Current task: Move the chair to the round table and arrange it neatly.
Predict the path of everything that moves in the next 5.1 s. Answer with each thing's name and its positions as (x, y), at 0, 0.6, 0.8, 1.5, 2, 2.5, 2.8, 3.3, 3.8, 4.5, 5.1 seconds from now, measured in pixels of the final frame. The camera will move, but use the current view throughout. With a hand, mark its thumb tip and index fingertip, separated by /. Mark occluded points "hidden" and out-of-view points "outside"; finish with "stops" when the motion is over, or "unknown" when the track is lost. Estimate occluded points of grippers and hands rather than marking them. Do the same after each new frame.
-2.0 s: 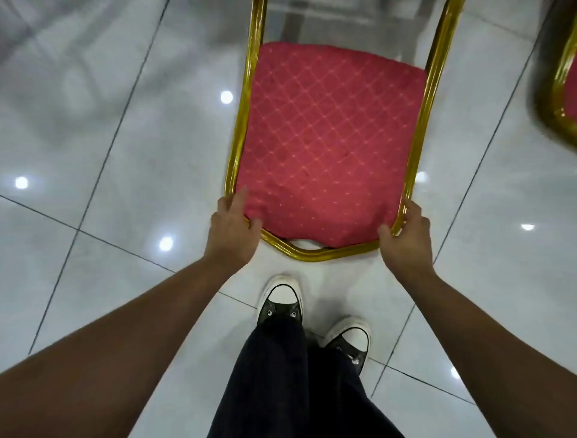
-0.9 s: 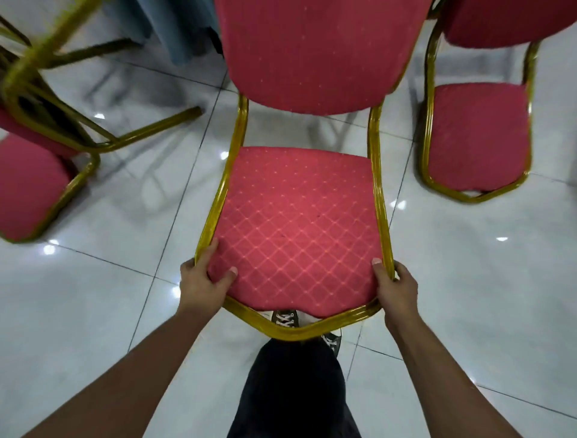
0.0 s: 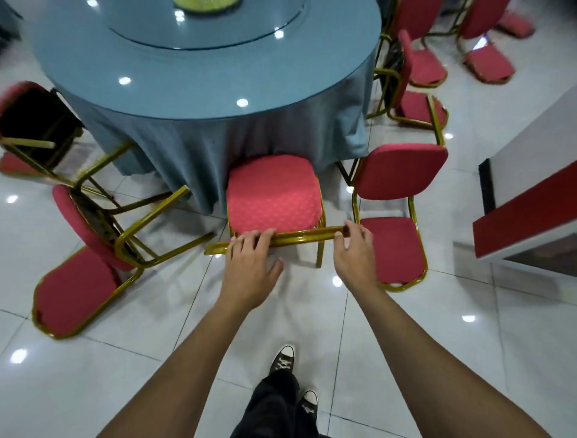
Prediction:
red padded chair with gold frame: (273, 208) (288, 170) (304, 169) (270, 204) stops
red padded chair with gold frame: (394, 199) (394, 199) (394, 199) (394, 199) (394, 199) (380, 248) (375, 247) (394, 210) (410, 175) (398, 141) (386, 161)
left hand: (281, 256)/(272, 231) (306, 195)/(300, 176) (370, 196)/(368, 186) (465, 206)/(463, 206) (422, 229)/(421, 224) (381, 264)/(369, 257) (372, 263)/(359, 259) (415, 242)/(395, 234) (463, 174)/(461, 180) (471, 87)/(462, 90) (514, 35)/(513, 36)
right hand: (339, 231)/(345, 221) (373, 209)/(378, 190) (419, 208)/(418, 193) (517, 212)/(506, 204) (462, 227)/(456, 221) (424, 262)/(429, 259) (416, 257)/(423, 260) (471, 233)/(478, 242) (550, 165)/(550, 169) (534, 87)/(526, 86) (536, 34)/(529, 29)

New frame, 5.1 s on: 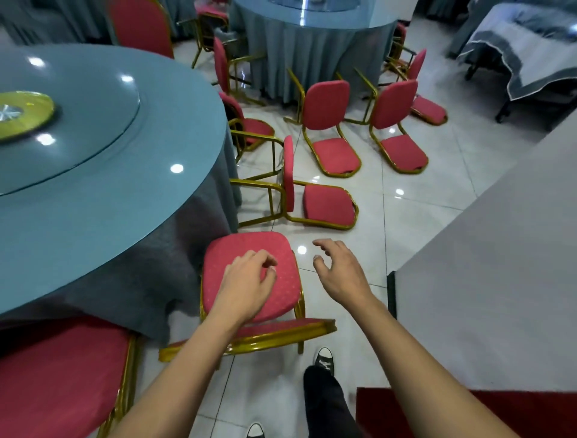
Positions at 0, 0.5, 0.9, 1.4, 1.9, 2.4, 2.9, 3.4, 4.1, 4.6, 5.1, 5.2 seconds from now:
red padded chair with gold frame: (302, 194) (302, 194) (302, 194) (302, 194) (302, 194) (302, 194) (302, 194) (302, 194) (325, 204) (337, 182) (357, 130) (360, 124)
left hand: (272, 264)/(277, 260) (276, 198)/(279, 194) (283, 174)/(284, 171) (330, 138)/(329, 135) (373, 103)/(373, 103) (365, 73)/(363, 73) (366, 84)/(360, 86) (377, 147)/(370, 147) (346, 220)/(338, 224) (365, 202)/(358, 206) (392, 150)/(388, 159) (393, 142)/(391, 148)
right hand: (316, 253)/(313, 239) (296, 186)/(290, 175) (300, 167)/(294, 159) (340, 137)/(332, 133) (384, 106)/(378, 101) (378, 75)/(372, 72) (369, 80)/(363, 79) (369, 134)/(364, 135) (338, 192)/(333, 189) (353, 172)/(353, 174) (375, 122)/(375, 125) (374, 111)/(375, 113)

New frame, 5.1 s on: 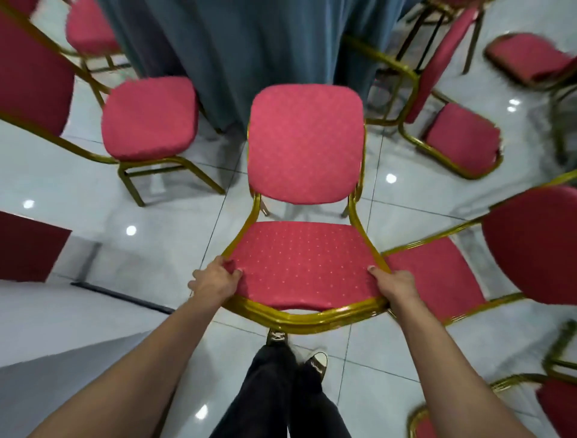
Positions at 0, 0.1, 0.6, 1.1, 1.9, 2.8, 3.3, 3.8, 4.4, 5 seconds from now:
red padded chair with gold frame: (307, 203) (304, 199) (294, 143) (301, 118) (285, 135) stops
red padded chair with gold frame: (439, 115) (439, 115) (439, 115) (439, 115) (439, 115) (439, 115) (439, 115) (453, 120) (446, 123) (540, 46)
left hand: (240, 265)/(229, 260) (234, 256)/(229, 253) (254, 154)/(254, 155) (310, 94)/(307, 115) outside outside (570, 37)/(568, 37) (459, 130)/(458, 122) (452, 140)/(446, 126) (562, 82)/(545, 74)
right hand: (363, 264)/(374, 278) (374, 250)/(382, 259) (387, 140)/(391, 135) (401, 108)/(408, 90) outside outside outside (506, 147)/(511, 149) (503, 162)/(507, 165) outside

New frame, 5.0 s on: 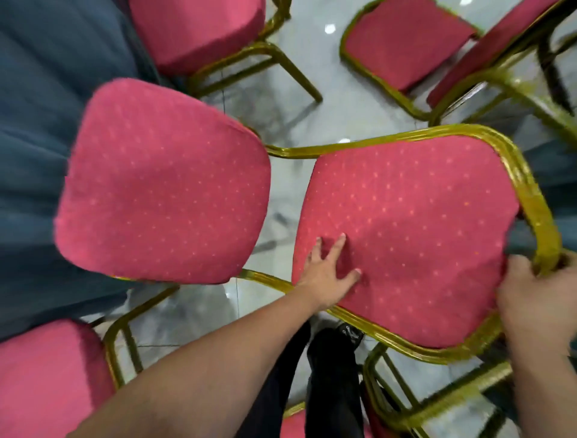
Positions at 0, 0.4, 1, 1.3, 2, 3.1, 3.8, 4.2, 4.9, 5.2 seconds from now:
red padded chair with gold frame: (302, 217) (218, 217) (122, 180) (122, 177) (132, 171) stops
left hand: (360, 270)/(343, 234) (300, 279)/(289, 222) outside outside unknown
right hand: (519, 265)/(534, 267) (339, 302)/(436, 247) outside outside unknown

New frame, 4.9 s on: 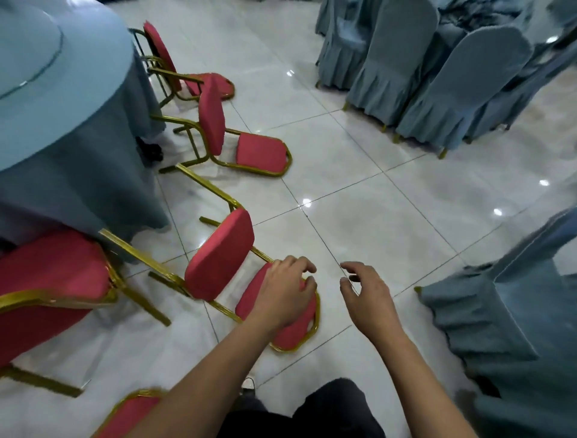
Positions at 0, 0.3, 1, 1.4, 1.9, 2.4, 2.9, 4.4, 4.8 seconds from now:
red padded chair with gold frame: (242, 275) (242, 275) (242, 275) (275, 297) (276, 296) (272, 261) (269, 209) (191, 237) (191, 237)
left hand: (311, 273)/(315, 267) (319, 255)/(318, 250) (300, 326)/(291, 319) (280, 329)/(269, 327) (284, 330)/(267, 327) (300, 317)/(282, 321) (287, 246)/(283, 251) (299, 55)/(297, 59) (288, 34)/(287, 39)
right hand: (344, 276)/(340, 261) (351, 244)/(343, 235) (319, 286)/(314, 281) (303, 286)/(302, 279) (295, 285)/(300, 272) (323, 257)/(325, 254) (323, 188)/(322, 192) (311, 56)/(305, 52) (301, 33)/(296, 31)

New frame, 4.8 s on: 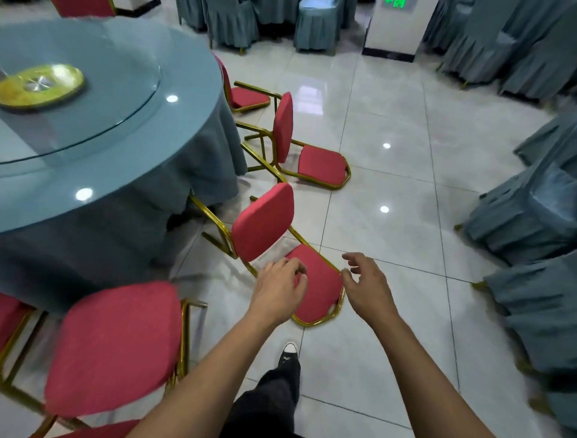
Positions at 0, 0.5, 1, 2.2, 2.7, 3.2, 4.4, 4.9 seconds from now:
red padded chair with gold frame: (283, 248) (283, 248) (283, 248) (292, 254) (286, 217) (258, 189) (246, 185) (246, 185)
left hand: (304, 268)/(307, 266) (332, 204)/(331, 208) (339, 254)/(333, 250) (319, 295)/(299, 297) (316, 241)/(311, 245) (295, 157)/(285, 167) (363, 68)/(360, 71) (357, 67)/(355, 70)
right hand: (346, 266)/(343, 253) (360, 208)/(354, 201) (361, 231)/(352, 228) (343, 258)/(349, 256) (359, 192)/(362, 194) (322, 137)/(317, 141) (375, 69)/(370, 66) (373, 59)/(368, 59)

